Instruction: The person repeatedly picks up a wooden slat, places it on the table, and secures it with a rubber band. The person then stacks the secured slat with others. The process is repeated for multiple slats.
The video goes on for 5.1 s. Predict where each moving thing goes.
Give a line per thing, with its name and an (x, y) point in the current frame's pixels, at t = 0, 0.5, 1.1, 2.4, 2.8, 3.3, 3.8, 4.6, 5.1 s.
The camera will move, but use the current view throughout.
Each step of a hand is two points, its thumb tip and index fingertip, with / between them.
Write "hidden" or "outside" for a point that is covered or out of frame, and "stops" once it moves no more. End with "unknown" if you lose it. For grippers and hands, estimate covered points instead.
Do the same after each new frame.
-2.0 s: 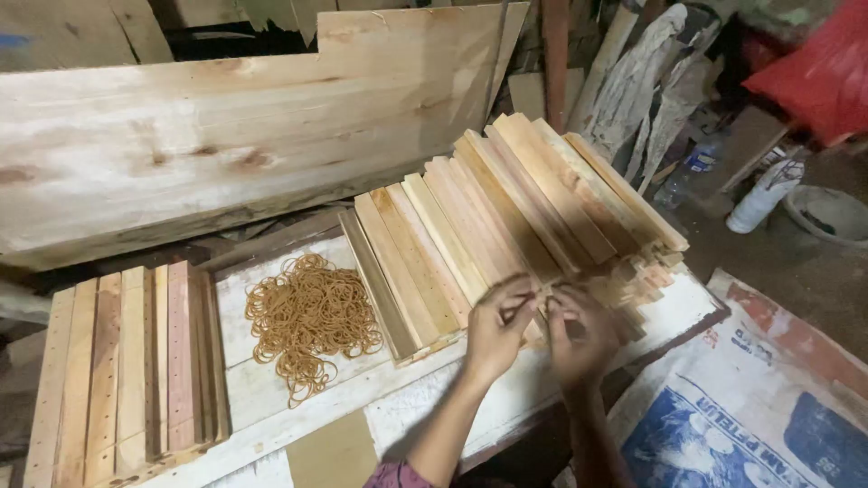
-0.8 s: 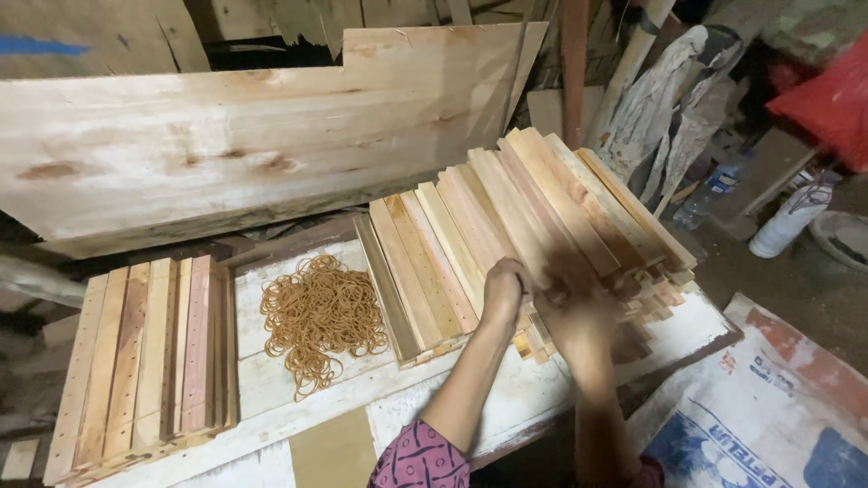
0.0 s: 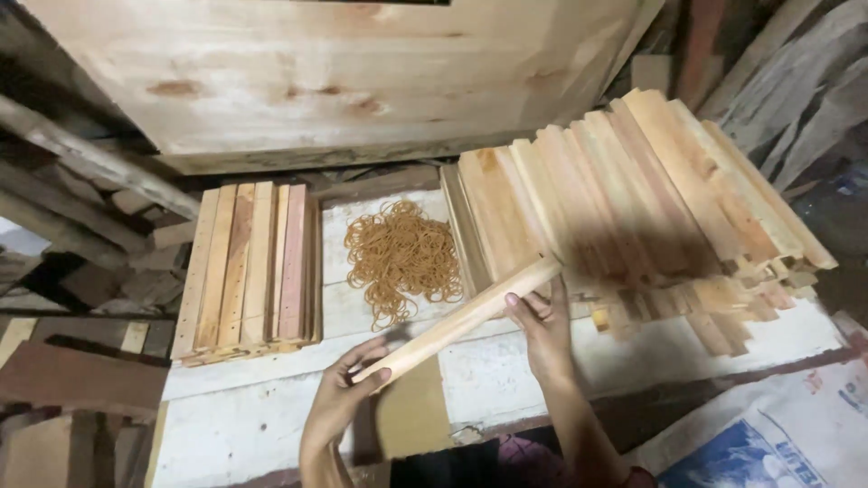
pale wooden slat bundle: (458, 323) (380, 367) (373, 361) (348, 362) (348, 362) (368, 360) (371, 361) (372, 369) (376, 372)
tan rubber band: hidden hidden hidden (410, 302) (392, 304) (462, 331) (440, 335) (438, 347) (446, 354)
left hand: (387, 377)/(384, 341) (302, 387)/(286, 384) (297, 393)/(276, 392) (397, 318)/(393, 311) (389, 315)/(373, 291) (433, 353)/(421, 322) (431, 355)/(418, 329) (435, 364)/(427, 337) (440, 374)/(436, 347)
right hand: (512, 303)/(549, 264) (458, 360)/(474, 326) (453, 346)/(463, 324) (412, 297)/(413, 294) (399, 308)/(398, 302) (462, 333)/(465, 326) (434, 350)/(436, 324) (452, 335)/(450, 331) (454, 368)/(447, 343)

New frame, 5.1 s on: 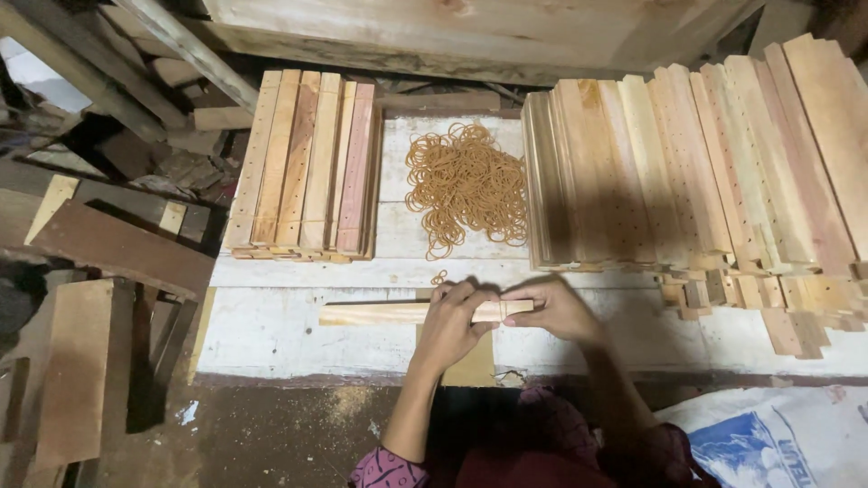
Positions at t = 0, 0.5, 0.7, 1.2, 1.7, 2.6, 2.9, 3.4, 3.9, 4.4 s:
pale wooden slat bundle: (426, 312) (423, 311) (423, 312) (471, 313) (453, 243) (397, 290) (398, 301) (393, 299) (402, 309) (401, 309)
tan rubber band: (503, 310) (499, 308) (499, 313) (540, 358) (454, 341) (318, 313) (321, 316) (325, 312) (322, 324) (322, 326)
tan rubber band: (439, 278) (439, 278) (439, 278) (439, 278) (439, 278) (439, 278) (439, 278) (432, 270) (487, 293) (512, 296)
left hand: (495, 329)/(497, 302) (490, 330)/(483, 296) (491, 333)/(488, 308) (529, 356)/(538, 334) (466, 271)/(431, 239) (390, 310)/(398, 280) (445, 310)/(443, 283) (445, 307)/(442, 280) (486, 293)/(484, 290) (497, 306)/(491, 275)
right hand: (507, 325)/(502, 297) (495, 328)/(493, 302) (501, 330)/(497, 306) (543, 359)/(524, 346) (461, 327)/(457, 299) (493, 259)/(492, 245) (495, 274)/(489, 268) (448, 262)/(442, 263) (490, 276)/(491, 267) (511, 283)/(522, 282)

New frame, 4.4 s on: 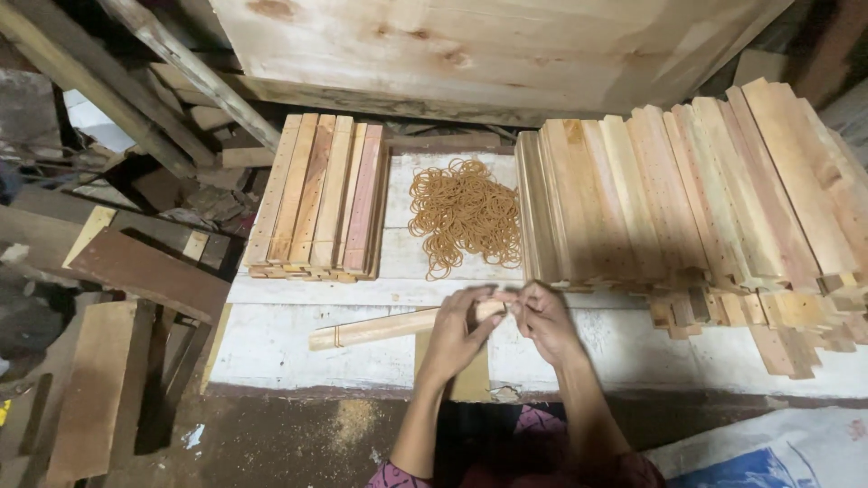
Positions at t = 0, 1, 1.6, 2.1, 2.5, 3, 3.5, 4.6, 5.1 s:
pale wooden slat bundle: (410, 323) (414, 303) (428, 332) (424, 339) (444, 342) (464, 350) (428, 243) (354, 164) (351, 171)
tan rubber band: (336, 336) (342, 332) (351, 339) (347, 342) (369, 328) (402, 292) (424, 173) (360, 120) (357, 121)
tan rubber band: (509, 305) (492, 269) (498, 326) (493, 338) (517, 355) (511, 398) (429, 305) (351, 206) (354, 223)
left hand: (498, 321)/(493, 293) (476, 285)/(471, 262) (498, 341)/(488, 308) (493, 356)/(478, 323) (512, 377)/(515, 346) (495, 403)/(513, 384) (428, 304)/(433, 290) (342, 227)/(349, 221) (369, 231)/(362, 219)
right hand: (512, 301)/(523, 300) (554, 330)/(547, 333) (510, 311)/(506, 305) (495, 356)/(485, 323) (516, 373)/(515, 344) (529, 400)/(508, 383) (433, 308)/(442, 267) (363, 232)/(369, 205) (366, 243)/(359, 219)

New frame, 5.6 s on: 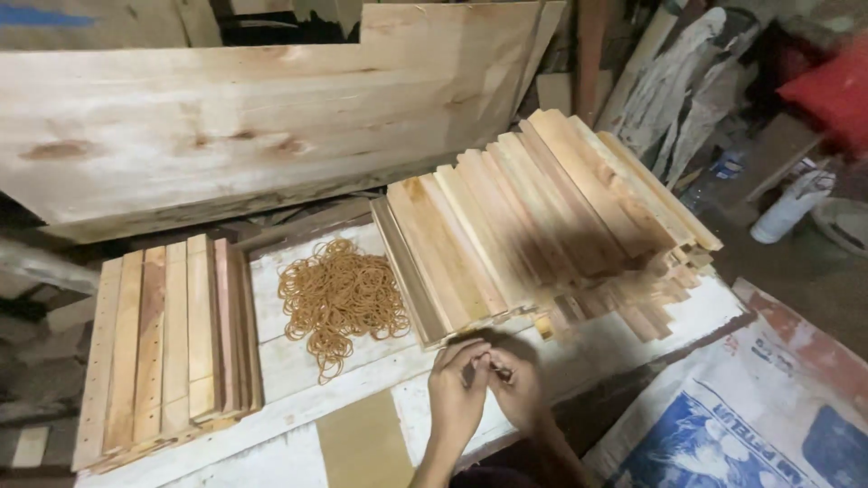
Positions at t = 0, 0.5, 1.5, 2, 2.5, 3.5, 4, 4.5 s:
pale wooden slat bundle: hidden (547, 217) (541, 217) (535, 234) (407, 382) (362, 412) (359, 411) (357, 406)
left hand: (485, 364)/(489, 348) (579, 290)/(576, 268) (582, 274)/(552, 263) (546, 301)/(535, 290) (302, 445)/(287, 429) (263, 463)/(243, 467) (262, 463)/(245, 468) (240, 469)/(218, 475)
right hand: (480, 374)/(476, 354) (586, 281)/(607, 273) (577, 288)/(586, 276) (551, 311)/(548, 299) (485, 341)/(475, 331) (434, 386)/(442, 353) (428, 383)/(437, 351) (334, 363)/(339, 354)

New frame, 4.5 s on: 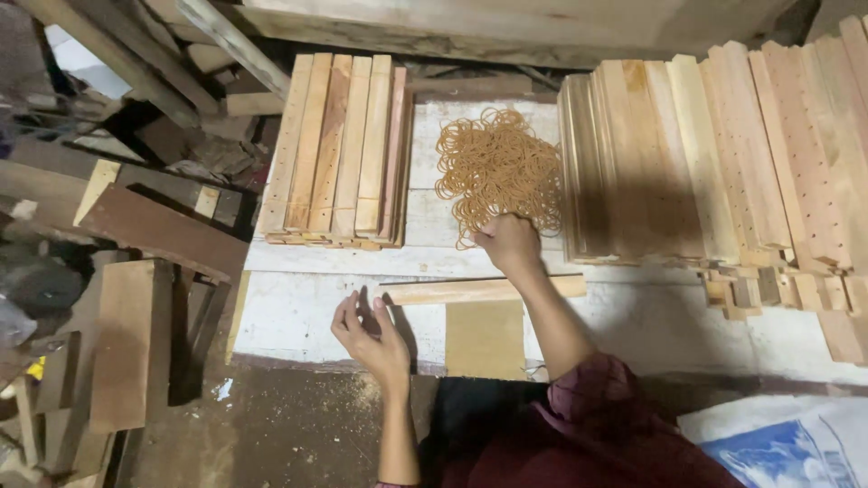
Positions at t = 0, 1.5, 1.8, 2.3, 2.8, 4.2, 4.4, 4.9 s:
pale wooden slat bundle: (481, 290) (475, 295) (472, 298) (481, 286) (479, 284) (476, 322) (491, 331) (506, 273)
tan rubber band: hidden (602, 311) (590, 305) (556, 305) (560, 274) (561, 338) (588, 362) (503, 345)
left hand: (379, 298)/(359, 293) (558, 314)/(557, 276) (556, 309)/(544, 282) (562, 294)/(549, 262) (563, 290)/(546, 261) (564, 357)/(562, 325) (565, 372)/(551, 342) (538, 351)/(509, 319)
right hand: (475, 242)/(481, 235) (598, 325)/(608, 299) (576, 329)/(596, 277) (532, 357)/(563, 321) (613, 312)/(604, 286) (563, 358)/(550, 333) (582, 357)/(573, 369) (505, 377)/(521, 337)

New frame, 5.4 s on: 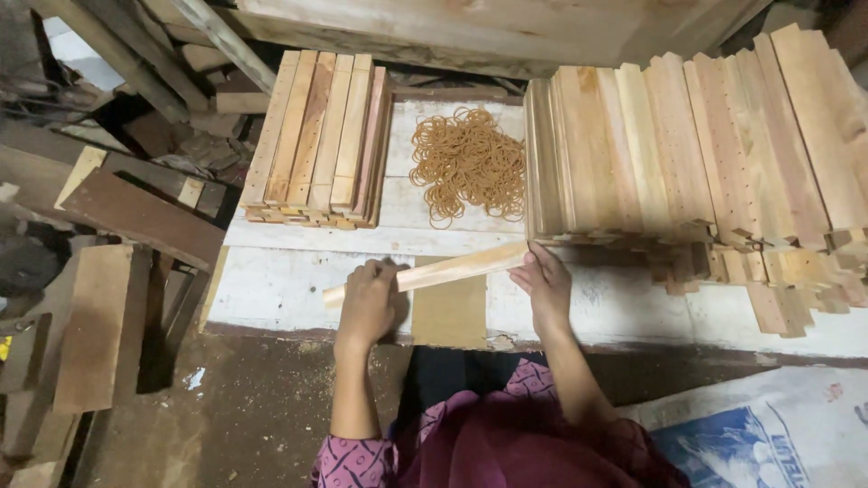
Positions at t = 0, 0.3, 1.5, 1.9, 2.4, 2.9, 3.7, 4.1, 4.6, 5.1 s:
pale wooden slat bundle: (427, 274) (432, 279) (425, 283) (418, 280) (427, 281) (438, 283) (436, 283) (434, 292) (446, 294) (472, 264)
tan rubber band: (396, 299) (356, 293) (357, 292) (356, 288) (355, 289) (357, 289) (353, 292) (354, 293) (364, 276) (414, 199)
tan rubber band: hidden hidden hidden (448, 213) (511, 250) (516, 277) (518, 276) (514, 289) (526, 312) (526, 328)
left hand: (382, 302)/(397, 277) (446, 297)/(446, 267) (494, 289)/(487, 267) (492, 285)/(485, 262) (492, 286)/(487, 261) (501, 292)/(497, 267) (502, 289)/(494, 264) (499, 304)/(495, 277) (505, 322)/(511, 296) (508, 319)/(528, 270)
right hand: (530, 255)/(534, 245) (525, 267)/(530, 259) (492, 247)/(484, 236) (452, 216)/(447, 213) (518, 239)/(511, 236) (506, 293)/(510, 267) (547, 275)/(540, 278) (523, 300)/(520, 272) (534, 319)/(524, 298) (527, 331)/(515, 319)

